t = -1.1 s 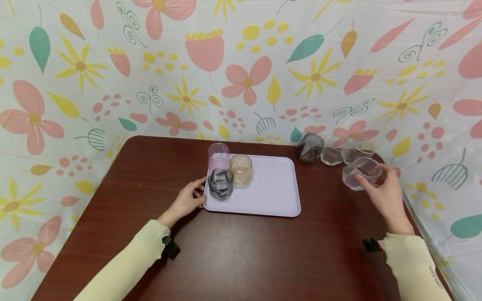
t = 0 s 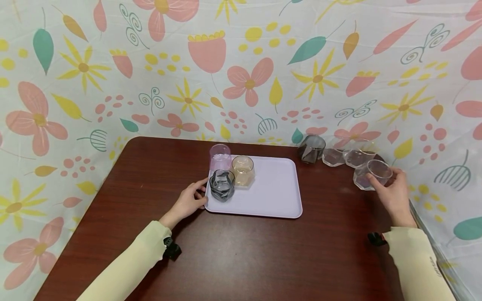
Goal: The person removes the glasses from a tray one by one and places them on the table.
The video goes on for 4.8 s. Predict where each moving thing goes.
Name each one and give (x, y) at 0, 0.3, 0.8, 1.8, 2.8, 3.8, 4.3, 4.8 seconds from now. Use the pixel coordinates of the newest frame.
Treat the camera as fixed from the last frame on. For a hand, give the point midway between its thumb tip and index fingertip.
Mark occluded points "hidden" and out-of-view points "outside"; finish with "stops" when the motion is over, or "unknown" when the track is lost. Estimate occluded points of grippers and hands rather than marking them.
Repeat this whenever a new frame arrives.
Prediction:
right hand: (388, 173) (388, 172) (388, 173) (389, 181) (355, 181) (314, 183) (297, 183) (282, 181)

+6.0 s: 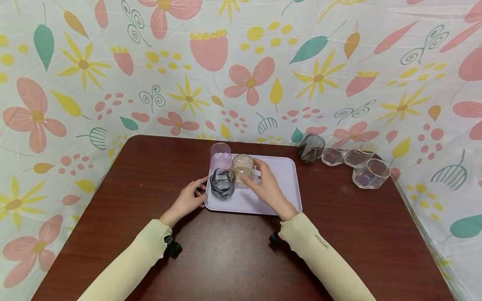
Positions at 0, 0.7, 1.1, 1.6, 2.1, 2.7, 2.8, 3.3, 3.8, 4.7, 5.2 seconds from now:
amber glass: (243, 170) (244, 168) (244, 169) (250, 171) (263, 177) (284, 178) (288, 178) (305, 178) (319, 179) (340, 177) (341, 176)
right hand: (256, 168) (251, 165) (251, 165) (258, 167) (273, 172) (295, 174) (299, 174) (317, 174) (331, 174) (351, 171) (352, 168)

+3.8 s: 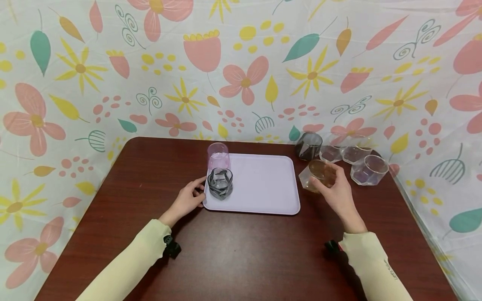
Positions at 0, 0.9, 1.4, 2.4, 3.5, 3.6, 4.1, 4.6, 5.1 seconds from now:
amber glass: (316, 176) (337, 174) (338, 173) stops
right hand: (328, 171) (348, 168) (350, 165) (354, 166) (360, 167) (361, 167) (350, 170) (329, 174) (299, 176)

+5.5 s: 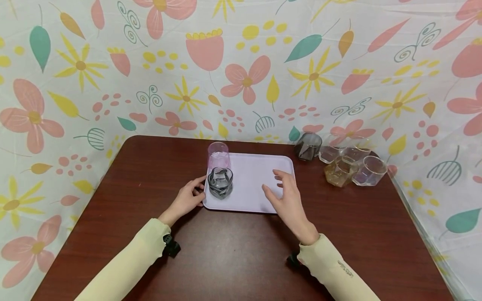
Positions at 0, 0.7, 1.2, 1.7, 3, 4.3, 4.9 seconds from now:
dark grey faceted glass: (221, 182) (221, 182) (221, 182) (221, 182) (227, 184) (273, 183) (291, 178)
right hand: (276, 179) (249, 180) (236, 180) (231, 179) (234, 181) (283, 179) (303, 175)

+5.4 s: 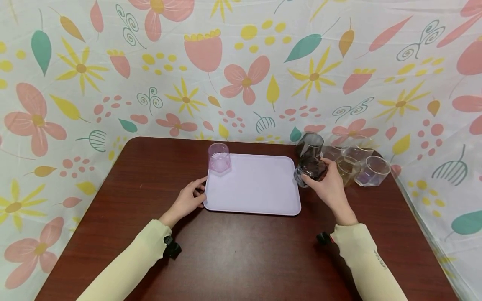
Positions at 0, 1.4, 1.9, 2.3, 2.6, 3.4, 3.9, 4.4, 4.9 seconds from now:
right hand: (321, 167) (324, 164) (324, 163) (324, 162) (325, 162) (315, 162) (285, 161) (264, 163) (247, 161)

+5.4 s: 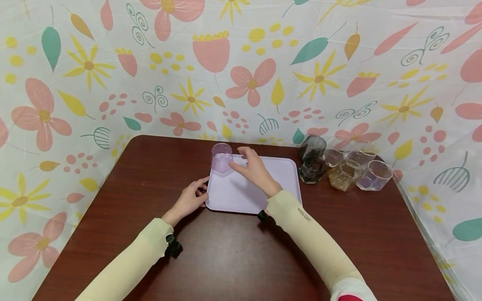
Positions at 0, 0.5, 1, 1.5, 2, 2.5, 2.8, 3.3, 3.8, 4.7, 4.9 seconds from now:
pink-purple glass: (222, 159) (222, 159) (222, 158) (223, 159) (230, 166) (242, 172) (250, 177) (270, 183) (298, 189) (320, 190) (320, 192)
right hand: (241, 157) (233, 153) (229, 152) (230, 154) (237, 159) (248, 166) (257, 170) (277, 178) (309, 183) (331, 185) (331, 185)

